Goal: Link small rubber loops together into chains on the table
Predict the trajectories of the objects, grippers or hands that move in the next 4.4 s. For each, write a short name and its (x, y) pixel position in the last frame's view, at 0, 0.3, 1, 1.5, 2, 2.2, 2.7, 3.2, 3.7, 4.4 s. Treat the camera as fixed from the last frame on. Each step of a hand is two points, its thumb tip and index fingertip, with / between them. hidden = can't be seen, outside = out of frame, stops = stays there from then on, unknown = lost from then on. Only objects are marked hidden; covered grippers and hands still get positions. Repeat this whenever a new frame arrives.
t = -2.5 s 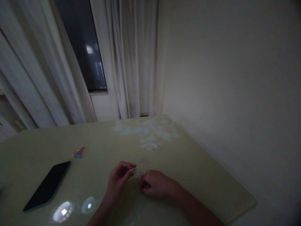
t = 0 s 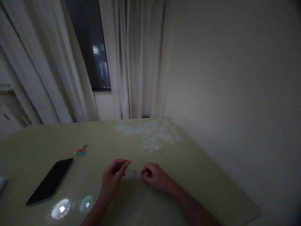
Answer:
yellow rubber loop chain: (126, 164) (127, 166) (131, 169) (139, 177) (123, 161) (126, 162) (134, 171) (136, 173) (124, 163) hidden
left hand: (129, 163)/(128, 163) (129, 165)/(130, 164) (132, 168)/(133, 168) (140, 175)/(141, 175) (126, 159)/(125, 156) (127, 161)/(127, 157) (136, 170)/(135, 171) (137, 172)/(138, 171) (125, 163)/(126, 162) (117, 166)/(123, 165)
right hand: (144, 177)/(142, 177) (144, 173)/(143, 173) (150, 182)/(148, 180) (141, 174)/(143, 176) (131, 191)/(130, 185) (132, 187)/(133, 183) (140, 168)/(141, 171) (139, 170)/(139, 172) (141, 168)/(143, 167) (143, 165)/(144, 166)

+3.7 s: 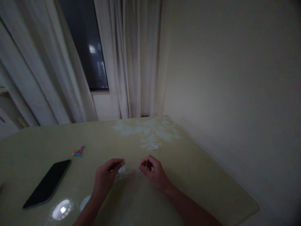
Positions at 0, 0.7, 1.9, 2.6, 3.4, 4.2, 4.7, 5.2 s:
pale pink rubber loop chain: (146, 165) (148, 163) (154, 160) (153, 162) (153, 164) (148, 168) stops
left hand: (123, 163)/(124, 162) (115, 167)/(122, 165) (115, 168)/(121, 168) (114, 169)/(120, 166) (129, 176)/(133, 176) (128, 176)/(133, 176) (128, 174)/(134, 174) (138, 178)/(143, 179)
right hand: (139, 167)/(141, 166) (141, 164)/(143, 165) (150, 160)/(149, 161) (149, 164)/(148, 164) (153, 168)/(151, 168) (150, 174)/(149, 174) (150, 174)/(149, 173) (146, 170)/(147, 170)

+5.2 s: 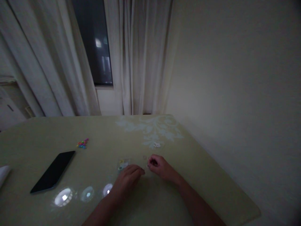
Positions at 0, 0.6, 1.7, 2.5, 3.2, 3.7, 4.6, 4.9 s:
pale pink rubber loop chain: (150, 164) (143, 171) (142, 169) (155, 157) (151, 160) (142, 167) (156, 157) (152, 162)
left hand: (140, 174)/(145, 175) (140, 170)/(143, 170) (139, 170)/(141, 169) (139, 169)/(140, 168) (138, 168)/(140, 167) (137, 168)/(139, 167) (121, 168)/(128, 170) (122, 170)/(129, 172)
right hand: (147, 166)/(149, 167) (142, 169)/(143, 171) (141, 167)/(142, 170) (152, 157)/(151, 157) (147, 158)/(147, 161) (140, 167)/(140, 169) (150, 157)/(150, 158) (149, 166)/(148, 164)

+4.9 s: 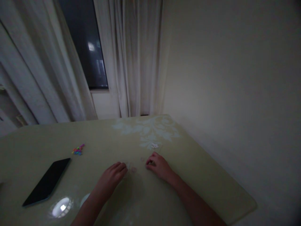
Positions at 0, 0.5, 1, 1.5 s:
left hand: (121, 173)/(127, 175) (125, 171)/(134, 167) (130, 172)/(138, 170) (132, 166)/(135, 166)
right hand: (147, 167)/(147, 165) (145, 166)/(145, 166) (146, 167)/(146, 168) (142, 163)/(140, 161)

